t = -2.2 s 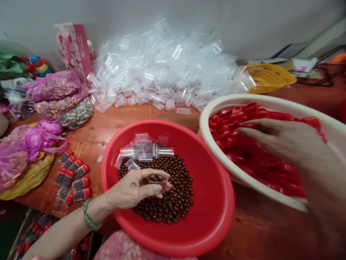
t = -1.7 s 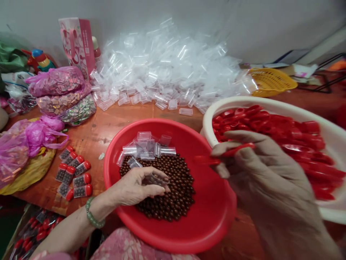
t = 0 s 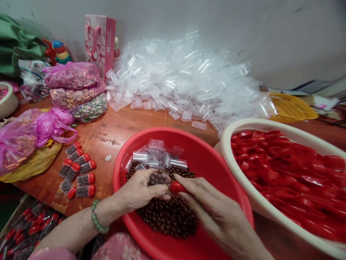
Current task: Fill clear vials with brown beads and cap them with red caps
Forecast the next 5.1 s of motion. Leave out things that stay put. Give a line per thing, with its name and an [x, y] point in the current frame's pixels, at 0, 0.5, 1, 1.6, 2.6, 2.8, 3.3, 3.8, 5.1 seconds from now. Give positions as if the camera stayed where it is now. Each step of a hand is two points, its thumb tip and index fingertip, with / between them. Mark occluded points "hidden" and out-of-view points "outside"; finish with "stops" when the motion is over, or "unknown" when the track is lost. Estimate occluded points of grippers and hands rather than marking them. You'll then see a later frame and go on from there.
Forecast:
clear vial for brown beads: [159, 180] [164, 187] [164, 191] [161, 185] [158, 184] [151, 183] [157, 190] [136, 190] [75, 172]
red plastic cap: [177, 188] [186, 185] [171, 180] [163, 174] [161, 175] [155, 175] [159, 178] [142, 181] [84, 170]
left hand: [180, 190]/[172, 184] [184, 200]/[178, 195] [187, 205]/[179, 199] [179, 194]/[173, 198] [182, 192]/[173, 197] [175, 191]/[169, 197] [154, 166]/[163, 181] [139, 175]/[140, 189] [143, 180]/[146, 173]
right hand: [186, 193]/[172, 175] [190, 191]/[183, 185] [174, 186]/[170, 180] [158, 191]/[162, 169] [157, 191]/[159, 167] [153, 193]/[154, 168] [149, 191]/[150, 165] [150, 197]/[147, 170] [157, 180]/[159, 178]

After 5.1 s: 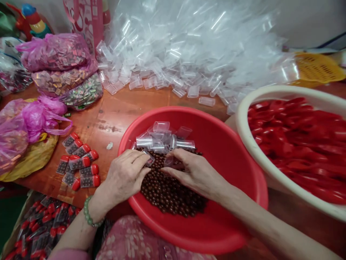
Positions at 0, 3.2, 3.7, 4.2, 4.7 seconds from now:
clear vial for brown beads: [172, 162] [152, 162] [147, 160] [156, 166] [153, 164]
red plastic cap: hidden hidden [194, 173] [184, 169] [183, 170]
left hand: [150, 168]/[152, 160] [176, 172]/[166, 158] [176, 169]/[159, 159] [184, 170]/[172, 169] [178, 173]/[171, 160]

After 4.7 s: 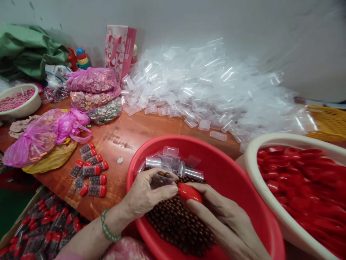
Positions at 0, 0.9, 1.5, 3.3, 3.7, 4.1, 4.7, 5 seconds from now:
clear vial for brown beads: [162, 181] [160, 183] [168, 190] [173, 200] [169, 196] [168, 191] [171, 182] [178, 189]
red plastic cap: [189, 193] [178, 186] [195, 188] hidden [190, 185] [197, 182] [206, 183] [203, 183]
left hand: [184, 193]/[179, 182] [165, 174]/[173, 181] [175, 200]/[184, 190] [179, 207]/[191, 203] [178, 206]/[185, 201] [181, 206]/[187, 201] [190, 197]/[187, 191] [189, 200]/[194, 194]
right hand: [187, 198]/[178, 191] [181, 194]/[175, 183] [196, 190]/[194, 181] unknown

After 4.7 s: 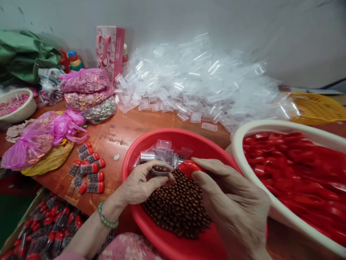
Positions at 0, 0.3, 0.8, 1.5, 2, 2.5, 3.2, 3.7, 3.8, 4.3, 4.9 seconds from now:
clear vial for brown beads: [160, 171] [167, 177] [164, 178] [165, 180] [156, 179] [154, 177] [154, 187] [161, 225] [145, 207] [88, 160] [95, 162]
red plastic cap: [189, 168] [188, 169] [172, 170] [174, 168] [161, 170] [158, 169] [157, 175] [161, 213] [148, 197] [95, 156] [98, 155]
left hand: [176, 182]/[175, 178] [177, 186]/[182, 181] [172, 183]/[180, 178] [171, 188]/[178, 183] [167, 181]/[174, 183] [163, 174]/[164, 186] [153, 163]/[167, 177] unknown
right hand: [192, 173]/[193, 162] [189, 171]/[191, 160] [179, 173]/[167, 165] [177, 169]/[169, 161] [161, 179]/[158, 165] [151, 183]/[151, 160] [147, 191]/[152, 166] [166, 218]/[152, 195] [158, 206]/[147, 182] [149, 160]/[145, 154] [166, 183]/[162, 172]

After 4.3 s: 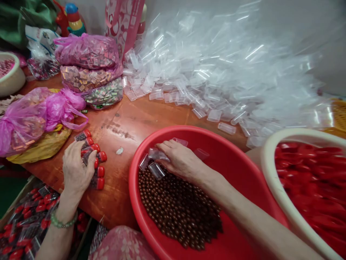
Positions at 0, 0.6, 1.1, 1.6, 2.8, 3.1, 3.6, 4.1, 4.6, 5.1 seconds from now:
clear vial for brown beads: [86, 154] [93, 157] stops
clear vial for brown beads: hidden [183, 181] [177, 186] hidden [200, 222] [191, 223] [174, 213] [179, 204] [190, 205] [172, 190]
left hand: [95, 153]/[89, 144] [146, 180]/[152, 178] [147, 180]/[152, 180] [148, 179]/[153, 179] [207, 232]/[209, 219] [198, 233]/[200, 235] [203, 228]/[196, 223] [192, 215]/[189, 207] [212, 217]/[203, 209] [194, 196]/[184, 191]
right hand: [157, 158]/[153, 151] [179, 190]/[174, 175] [186, 189]/[181, 187] [170, 206]/[161, 207] [214, 238]/[208, 224] [200, 238]/[199, 237] [279, 253]/[259, 223] [291, 180]/[276, 172] [284, 181]/[283, 173] outside

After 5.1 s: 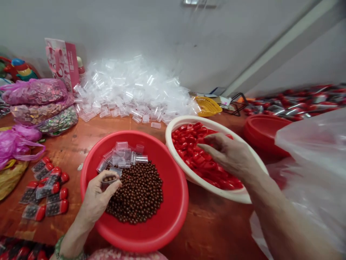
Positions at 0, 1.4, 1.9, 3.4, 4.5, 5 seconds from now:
clear vial for brown beads: [109, 181] [110, 185] [115, 188] [116, 194] [113, 197] [100, 198]
red plastic cap: [208, 143] [122, 186] [123, 188] [116, 183] [111, 184] [102, 185]
left hand: [121, 180]/[119, 179] [125, 186]/[122, 185] [125, 189]/[126, 183] [127, 197]/[123, 202] [114, 183]/[124, 201] [93, 178]/[112, 194]
right hand: [200, 147]/[200, 144] [127, 188]/[121, 183] [124, 189]/[120, 185] [119, 186]/[114, 184] [112, 202]/[107, 179] [111, 200]/[105, 176]

